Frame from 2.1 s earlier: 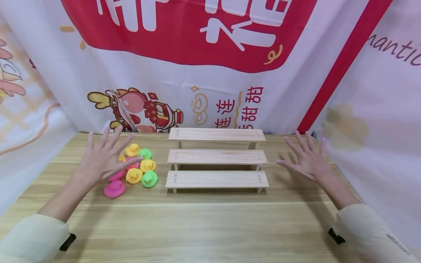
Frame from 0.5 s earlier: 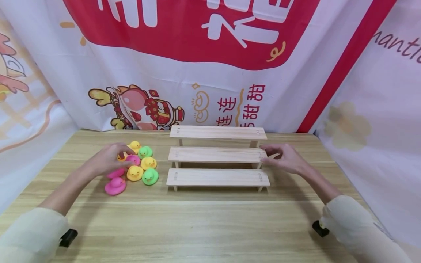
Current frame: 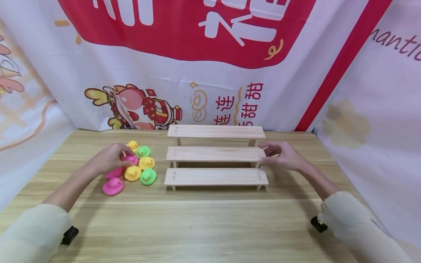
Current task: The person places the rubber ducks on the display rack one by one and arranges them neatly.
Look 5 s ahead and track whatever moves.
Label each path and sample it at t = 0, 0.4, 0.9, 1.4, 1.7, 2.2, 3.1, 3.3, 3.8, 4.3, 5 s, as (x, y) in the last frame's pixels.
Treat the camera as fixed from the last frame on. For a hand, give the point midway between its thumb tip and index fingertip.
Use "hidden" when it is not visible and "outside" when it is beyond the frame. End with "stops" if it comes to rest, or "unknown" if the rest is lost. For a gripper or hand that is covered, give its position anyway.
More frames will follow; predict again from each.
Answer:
pink rubber duck: (131, 161) (131, 160) (128, 158) (135, 151) (141, 147) (148, 141) (160, 133) (165, 132) (174, 130) (184, 130) (203, 129)
left hand: (132, 161) (132, 161) (128, 157) (135, 149) (141, 146) (147, 140) (160, 130) (165, 129) (174, 127) (183, 128) (202, 125)

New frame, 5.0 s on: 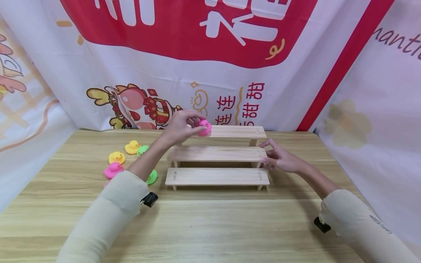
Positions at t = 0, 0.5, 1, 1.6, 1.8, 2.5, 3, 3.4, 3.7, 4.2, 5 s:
pink rubber duck: (204, 129) (212, 130) (213, 129) (226, 130) (231, 129) (243, 130) (247, 129) stops
left hand: (203, 125) (212, 128) (213, 126) (227, 126) (232, 126) (244, 126) (248, 126) (249, 126) (248, 126) (241, 125) (200, 135)

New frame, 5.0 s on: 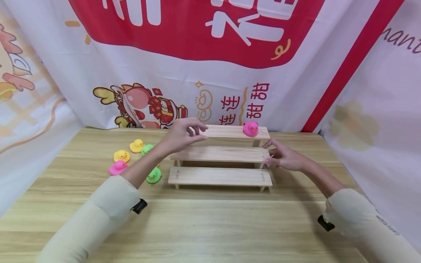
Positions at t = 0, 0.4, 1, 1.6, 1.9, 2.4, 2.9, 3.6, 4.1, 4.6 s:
yellow rubber duck: (122, 156) (122, 156) (122, 156) (122, 156) (122, 156) (124, 150) (135, 142) (148, 136) (159, 128) (174, 127)
left hand: (204, 134) (180, 136) (132, 139) (123, 150) (123, 155) (125, 148) (134, 141) (146, 134) (157, 127) (172, 125)

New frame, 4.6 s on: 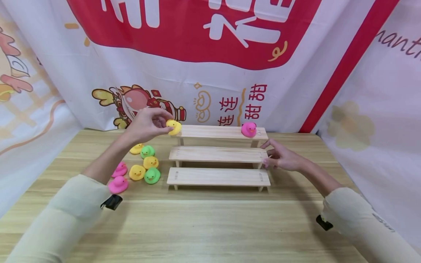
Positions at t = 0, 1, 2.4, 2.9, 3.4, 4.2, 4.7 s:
yellow rubber duck: (173, 128) (209, 129) (221, 129) stops
left hand: (170, 125) (207, 127) (221, 127) (222, 127) (219, 124) (183, 130) (157, 135)

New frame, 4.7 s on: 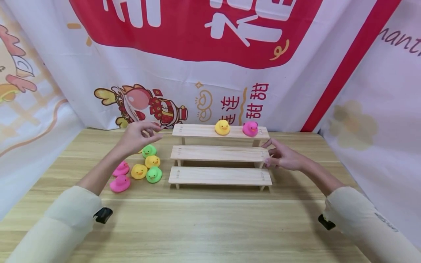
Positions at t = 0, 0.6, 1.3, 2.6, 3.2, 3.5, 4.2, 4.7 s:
yellow rubber duck: (137, 146) (137, 146) (137, 146) (132, 140) (139, 138) (142, 138) (155, 132) (167, 128)
left hand: (159, 134) (139, 138) (139, 142) (134, 138) (139, 136) (142, 136) (155, 129) (167, 123)

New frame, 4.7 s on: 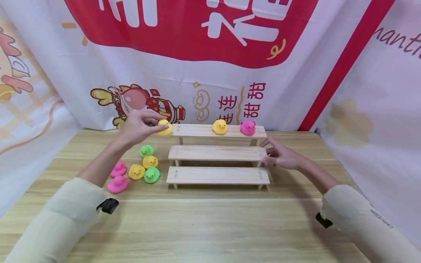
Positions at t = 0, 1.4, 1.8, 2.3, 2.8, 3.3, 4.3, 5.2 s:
yellow rubber duck: (164, 128) (194, 127) stops
left hand: (165, 123) (193, 124) (194, 123) (194, 124) (191, 120) (169, 125) (122, 159) (120, 165)

